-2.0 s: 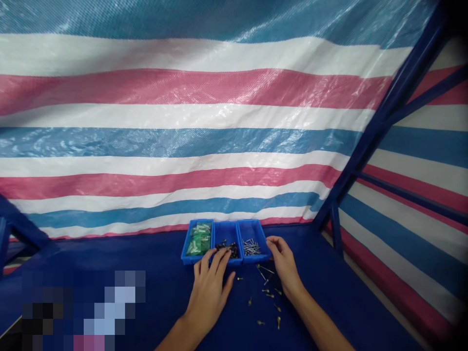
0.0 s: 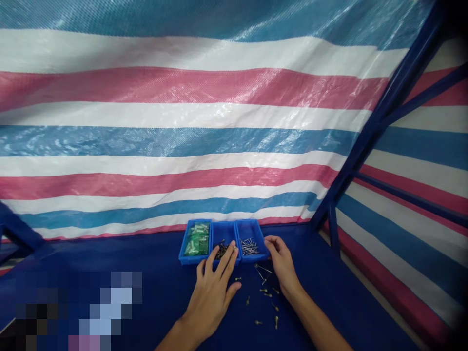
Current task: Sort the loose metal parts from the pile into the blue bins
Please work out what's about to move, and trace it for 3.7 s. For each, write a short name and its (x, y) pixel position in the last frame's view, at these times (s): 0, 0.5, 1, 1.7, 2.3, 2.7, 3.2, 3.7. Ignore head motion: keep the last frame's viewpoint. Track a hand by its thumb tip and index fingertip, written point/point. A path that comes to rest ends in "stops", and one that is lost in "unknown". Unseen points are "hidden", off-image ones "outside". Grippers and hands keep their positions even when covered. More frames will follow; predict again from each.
left hand: (233, 276)/(238, 251) (232, 275)/(237, 251) (256, 324)/(268, 307) (238, 290)/(250, 285) (235, 277)/(236, 281) (231, 278)/(241, 271) (233, 278)/(241, 268) (234, 278)/(235, 284)

